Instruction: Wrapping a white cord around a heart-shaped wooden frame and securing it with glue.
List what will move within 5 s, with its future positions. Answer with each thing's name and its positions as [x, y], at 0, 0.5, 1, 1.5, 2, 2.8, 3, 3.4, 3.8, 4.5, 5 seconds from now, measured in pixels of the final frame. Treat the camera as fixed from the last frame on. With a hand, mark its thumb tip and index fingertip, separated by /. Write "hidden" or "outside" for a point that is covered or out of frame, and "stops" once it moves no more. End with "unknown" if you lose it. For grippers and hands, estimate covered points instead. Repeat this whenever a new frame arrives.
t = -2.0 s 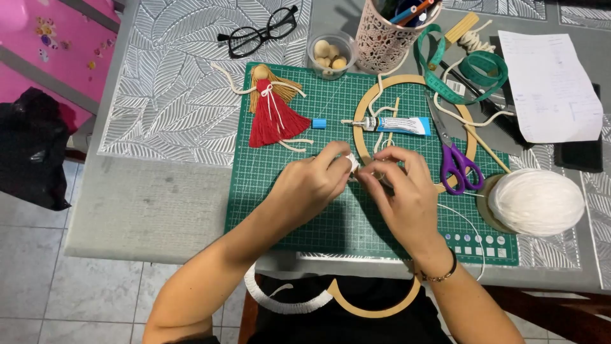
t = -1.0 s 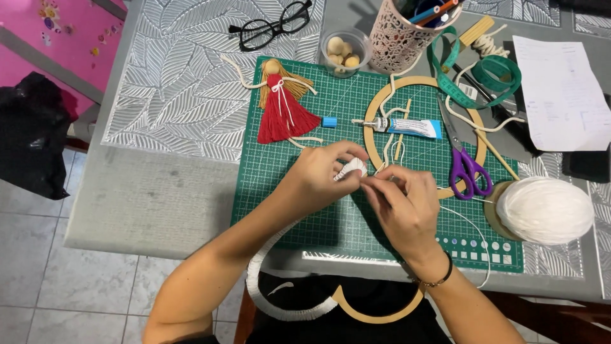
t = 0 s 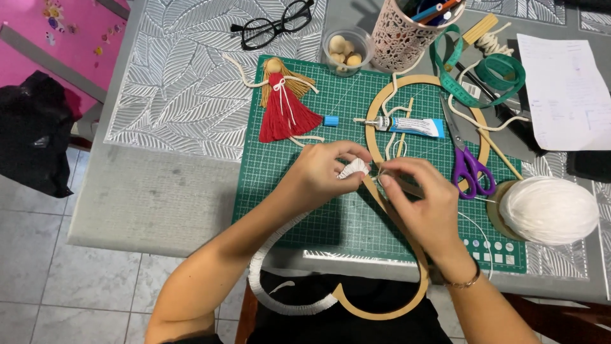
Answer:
thin white cord strand: [477, 226] [430, 247] [480, 228] [482, 228] [482, 229] [481, 233] [481, 233] [480, 231] [479, 231] [480, 230] [436, 257]
left hand: [361, 175]/[369, 158] [360, 175]/[356, 144] [357, 174]/[368, 156] [359, 176]/[371, 158] [354, 169]/[367, 151] [346, 160]/[367, 152] [352, 166]/[369, 158] [353, 173]/[368, 160] [358, 184]/[368, 166] [355, 182]/[363, 162] [358, 187]/[361, 151]
right hand: [383, 175]/[382, 167] [368, 172]/[380, 154] [371, 180]/[372, 175] [377, 184]/[372, 177] [359, 198]/[370, 195] [355, 177]/[359, 179] [355, 179]/[358, 180] [368, 185]/[370, 186] [367, 179]/[371, 178] [367, 174]/[369, 171] [365, 177]/[365, 173]

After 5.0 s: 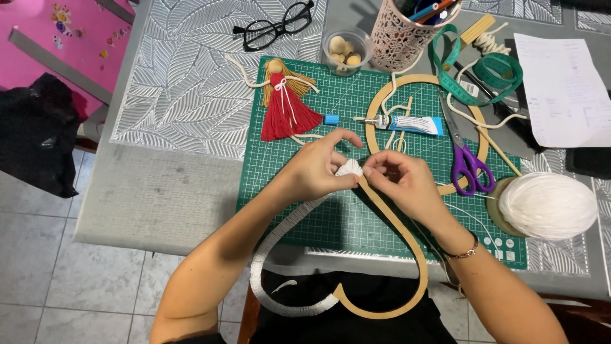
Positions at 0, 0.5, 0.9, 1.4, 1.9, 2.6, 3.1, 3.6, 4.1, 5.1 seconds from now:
heart-shaped wooden frame half wrapped in white cord: [340, 246] [340, 245] [340, 246] [341, 244] [351, 242] [377, 252] [389, 265] [388, 266] [389, 269] [376, 265]
purple-handled scissors: [462, 154] [462, 154] [462, 154] [462, 154] [460, 153] [484, 212] [423, 193] [428, 190] [430, 190] [429, 185]
thin white cord strand: [434, 250] [435, 250] [435, 252] [440, 264] stops
left hand: [357, 182]/[360, 147] [360, 183]/[359, 146] [358, 183]/[357, 145] [362, 179]/[359, 144] [377, 181]/[371, 146] [389, 181]/[385, 143] [396, 195]/[394, 146] [402, 197]/[402, 148] [407, 194]/[404, 155] [409, 192]/[405, 156]
right hand: [364, 173]/[364, 169] [363, 177]/[369, 150] [362, 176]/[376, 157] [410, 151]/[419, 126] [462, 180]/[482, 153] [465, 216]/[479, 210] [417, 208]/[429, 194] [415, 201]/[437, 181] [421, 193]/[440, 172] [426, 179]/[442, 168]

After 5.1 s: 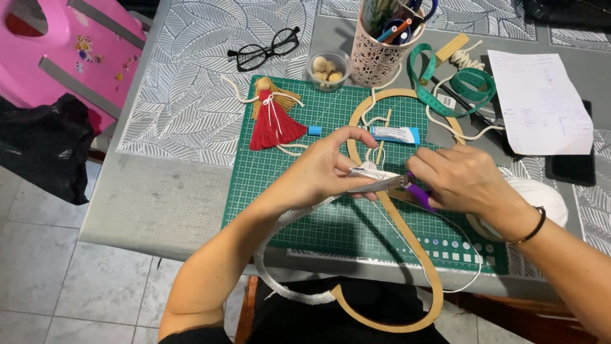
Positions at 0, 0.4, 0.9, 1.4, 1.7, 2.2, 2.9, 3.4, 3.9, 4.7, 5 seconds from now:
heart-shaped wooden frame half wrapped in white cord: [349, 252] [333, 251] [301, 238] [295, 244] [313, 233] [382, 190] [468, 183] [492, 183] [488, 183] stops
purple-handled scissors: [404, 183] [388, 182] [348, 110] [394, 157] [399, 268] [463, 261] [507, 219] [389, 233] [386, 217] [394, 210] [403, 205]
left hand: [377, 184]/[375, 154] [355, 189]/[355, 153] [311, 178]/[314, 163] [301, 166]/[311, 168] [305, 147]/[315, 146] [214, 148]/[229, 136] [312, 222]/[324, 215] [339, 222]/[343, 218] [347, 225]/[343, 221] [358, 224]/[351, 214] [360, 225]/[355, 217]
right hand: [404, 180]/[420, 170] [388, 185]/[406, 171] [337, 125]/[360, 141] [387, 193]/[401, 182] [418, 319]/[407, 302] [406, 257]/[422, 238] [468, 224]/[468, 232] [386, 230]/[398, 227] [386, 212]/[398, 202] [390, 207]/[412, 193] [412, 186]/[423, 182]

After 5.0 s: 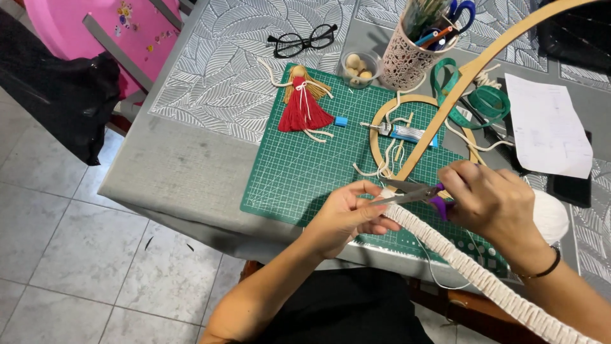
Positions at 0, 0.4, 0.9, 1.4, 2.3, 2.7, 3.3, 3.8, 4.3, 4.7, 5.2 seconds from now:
heart-shaped wooden frame half wrapped in white cord: [516, 172] [516, 173] [515, 163] [510, 154] [509, 150] [502, 143] [368, 123] [340, 159] [371, 227] [382, 209] [387, 209]
purple-handled scissors: [430, 193] [430, 193] [427, 193] [426, 192] [423, 191] [419, 189] [406, 148] [421, 117] [451, 135] [482, 122] [482, 122]
blue and white glue tube: [408, 134] [408, 134] [408, 134] [408, 134] [408, 134] [408, 134] [408, 134] [408, 134] [408, 134] [401, 128] [398, 123]
small blue glue cap: [341, 121] [341, 121] [341, 121] [341, 121] [341, 121] [341, 121] [341, 121] [341, 121] [341, 121] [341, 121] [360, 121]
left hand: [386, 207]/[381, 201] [383, 206]/[383, 196] [383, 199]/[384, 189] [386, 198]/[388, 190] [387, 199]/[387, 189] [383, 195]/[385, 189] [268, 195]/[270, 190] [243, 220]/[249, 217] [296, 189]/[302, 188] [337, 142]/[333, 136] [359, 128]/[361, 114]
right hand: [439, 177]/[448, 175] [443, 180]/[452, 181] [426, 194]/[453, 186] [427, 193]/[453, 186] [423, 190]/[447, 187] [416, 194]/[446, 188] [405, 170]/[427, 169] [424, 146]/[445, 139] [453, 125]/[455, 121] [397, 135]/[399, 123] [400, 127]/[398, 110]

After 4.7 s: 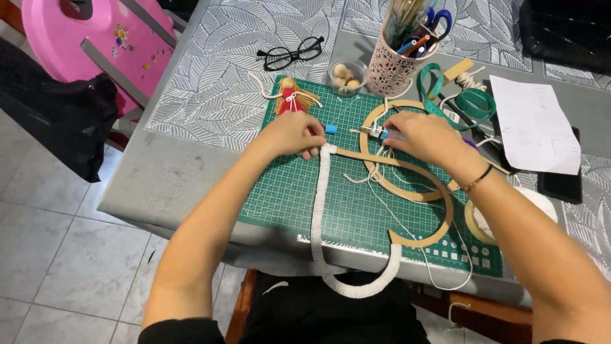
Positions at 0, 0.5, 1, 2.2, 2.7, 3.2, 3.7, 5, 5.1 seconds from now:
blue and white glue tube: [390, 135] [386, 129] [390, 130] [384, 152] [418, 132] [488, 20] [475, 3] [452, 11] [450, 10]
small blue glue cap: [330, 129] [348, 130] [355, 130] [363, 139] [392, 122] [457, 17] hidden outside outside
left hand: [328, 151]/[325, 145] [348, 137]/[349, 124] [356, 136]/[358, 120] [362, 141]/[366, 133] [372, 146]/[377, 110] [347, 132]/[349, 129] [346, 131]/[345, 131] stops
right hand: [386, 142]/[388, 130] [387, 135]/[383, 118] [382, 141]/[382, 122] [387, 148]/[383, 166] [406, 138]/[410, 142] [478, 28]/[489, 7] outside [440, 11]/outside [436, 11]/outside

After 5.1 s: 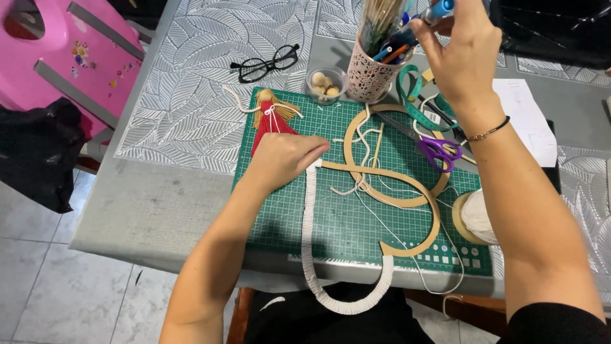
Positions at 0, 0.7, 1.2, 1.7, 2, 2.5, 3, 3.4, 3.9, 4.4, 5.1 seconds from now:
heart-shaped wooden frame half wrapped in white cord: [367, 227] [367, 227] [367, 227] [367, 227] [367, 228] [350, 192] [346, 149] [342, 147] [339, 149] [344, 151] [350, 150]
blue and white glue tube: [427, 19] [404, 70] stops
thin white cord strand: [414, 257] [414, 257] [421, 269] [418, 248] [410, 246] [408, 261] stops
left hand: [326, 148]/[324, 147] [337, 161]/[337, 148] [387, 220]/[383, 210] [353, 223]/[348, 191] [370, 300]/[383, 282] [261, 253]/[267, 238] [264, 181]/[274, 170] [261, 176]/[272, 164] [261, 174]/[270, 161] [266, 175]/[274, 163] [280, 168]/[289, 153]
right hand: [412, 19]/outside [408, 183]/[408, 162] [467, 269]/[475, 262] [450, 268]/[453, 252] [433, 278]/[441, 275] [472, 282]/[480, 272] [463, 225]/[429, 202] [434, 242]/[432, 203] [424, 239]/[439, 223] [444, 237]/[437, 218] [437, 230]/[435, 217]

